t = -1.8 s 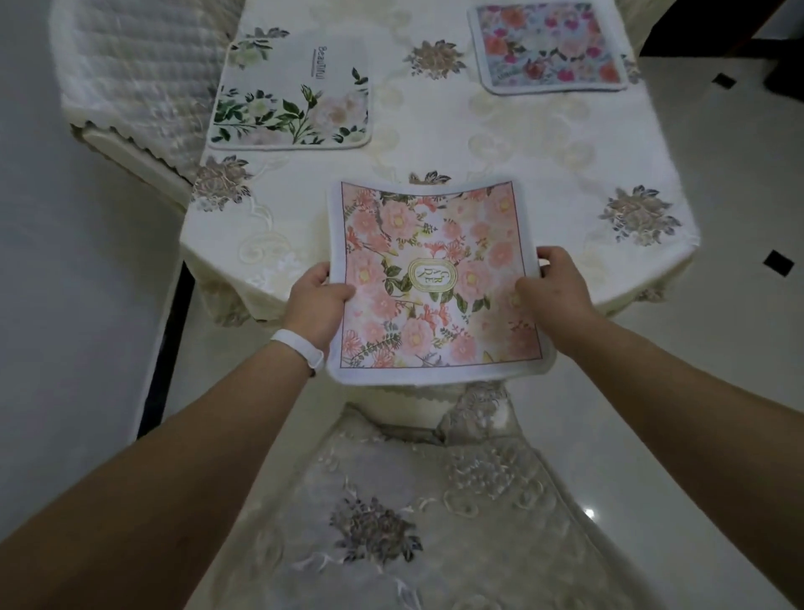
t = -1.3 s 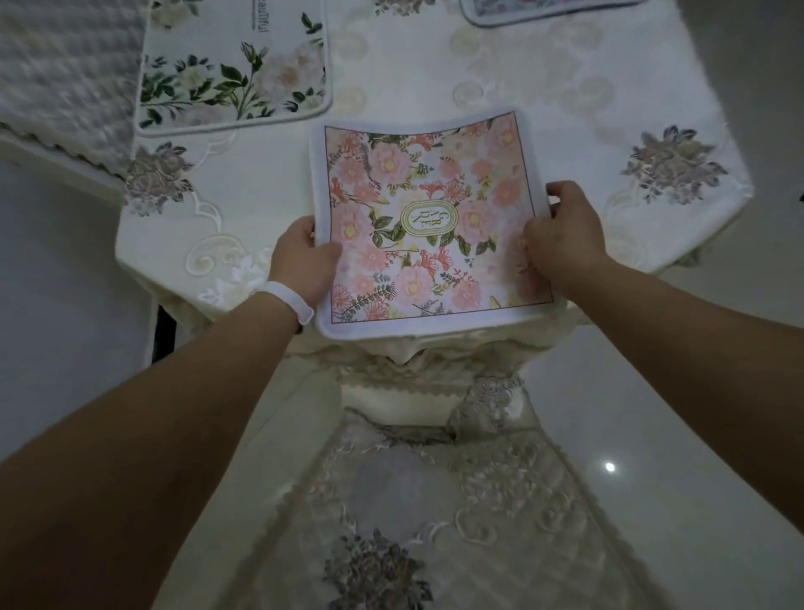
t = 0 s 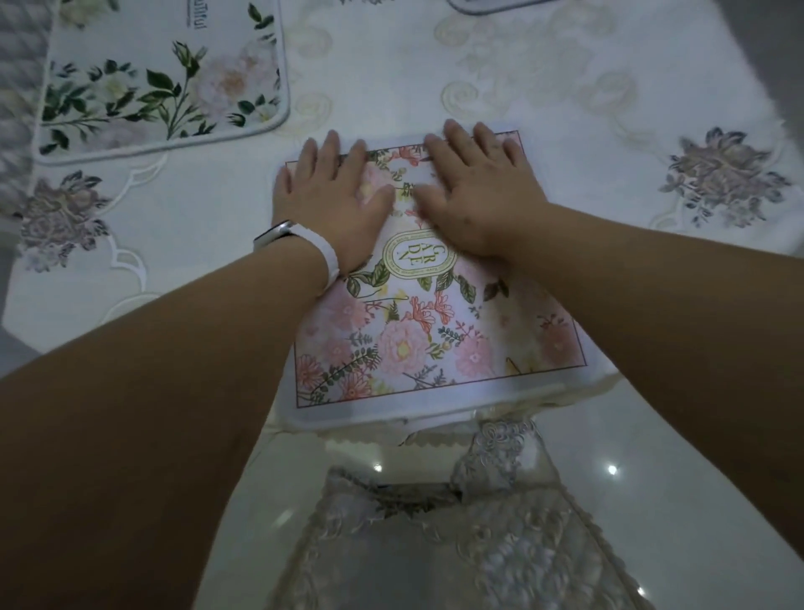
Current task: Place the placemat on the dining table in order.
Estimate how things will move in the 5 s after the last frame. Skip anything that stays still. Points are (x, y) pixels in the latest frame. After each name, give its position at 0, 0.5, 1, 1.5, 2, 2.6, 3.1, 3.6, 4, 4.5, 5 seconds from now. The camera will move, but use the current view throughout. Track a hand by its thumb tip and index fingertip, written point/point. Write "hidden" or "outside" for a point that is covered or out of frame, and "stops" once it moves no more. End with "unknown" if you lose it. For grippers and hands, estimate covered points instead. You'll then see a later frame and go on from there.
pink floral placemat: (421, 262) (422, 257) (418, 259) (412, 237) stops
left hand: (383, 187)/(357, 141) (372, 257)/(329, 204) (412, 352)/(394, 287) (363, 439)/(340, 355) outside/(319, 518) outside unknown
right hand: (420, 185)/(433, 133) (482, 234)/(507, 179) (430, 352)/(426, 288) (527, 390)/(551, 327) outside/(521, 516) outside unknown

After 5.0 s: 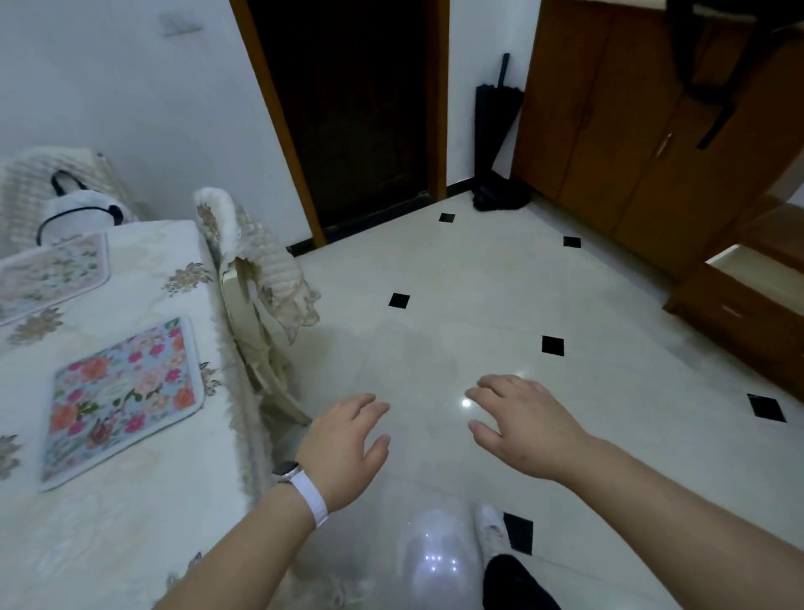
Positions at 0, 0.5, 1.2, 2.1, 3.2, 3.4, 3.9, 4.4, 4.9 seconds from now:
blue placemat with roses: (122, 394) (122, 394) (122, 394) (122, 388) (126, 377) (135, 361) (152, 309) (159, 291) (160, 300)
left hand: (383, 439)/(381, 414) (374, 335)/(365, 323) (223, 351)/(217, 340) (129, 400)/(115, 416) (131, 392)/(125, 391) (137, 378)/(131, 379) (147, 331)/(140, 331) (155, 299)/(150, 298) (164, 304)/(160, 307)
right hand: (474, 419)/(465, 391) (427, 292)/(418, 287) (252, 282)/(243, 277) (138, 318)/(135, 321) (138, 314)/(135, 322) (152, 300)/(150, 308) (176, 254)/(169, 261) (177, 243)/(175, 249) (173, 250)/(169, 255)

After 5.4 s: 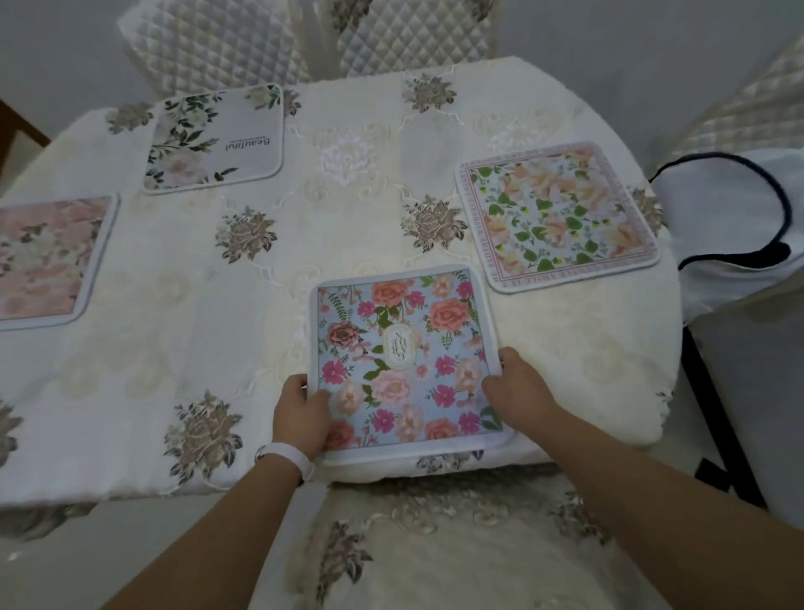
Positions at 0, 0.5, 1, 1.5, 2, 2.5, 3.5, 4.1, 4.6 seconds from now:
left hand: (322, 387)/(322, 380) (381, 365)/(371, 329) (387, 287)/(382, 258) (372, 305)/(346, 276) (405, 384)/(399, 347) (391, 429)/(372, 376) (360, 345)/(334, 312) (356, 430)/(346, 399) (182, 583)/(181, 526)
right hand: (491, 377)/(490, 373) (412, 377)/(415, 338) (397, 287)/(398, 258) (419, 304)/(435, 266) (409, 383)/(411, 344) (461, 400)/(476, 350) (445, 324)/(470, 286) (431, 359)/(434, 335) (302, 491)/(303, 423)

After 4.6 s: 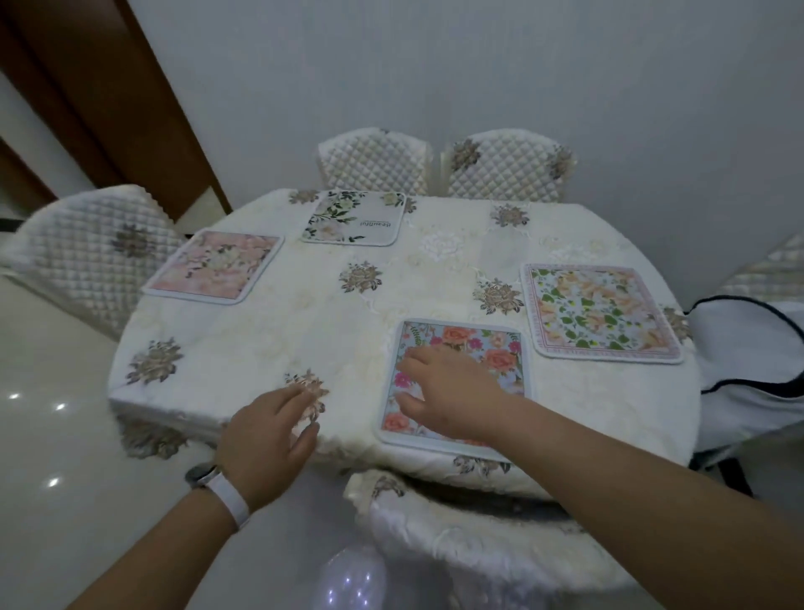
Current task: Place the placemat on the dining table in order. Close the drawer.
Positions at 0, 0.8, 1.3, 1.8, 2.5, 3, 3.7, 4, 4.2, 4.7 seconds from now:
right hand: (397, 389)/(401, 362) outside unknown

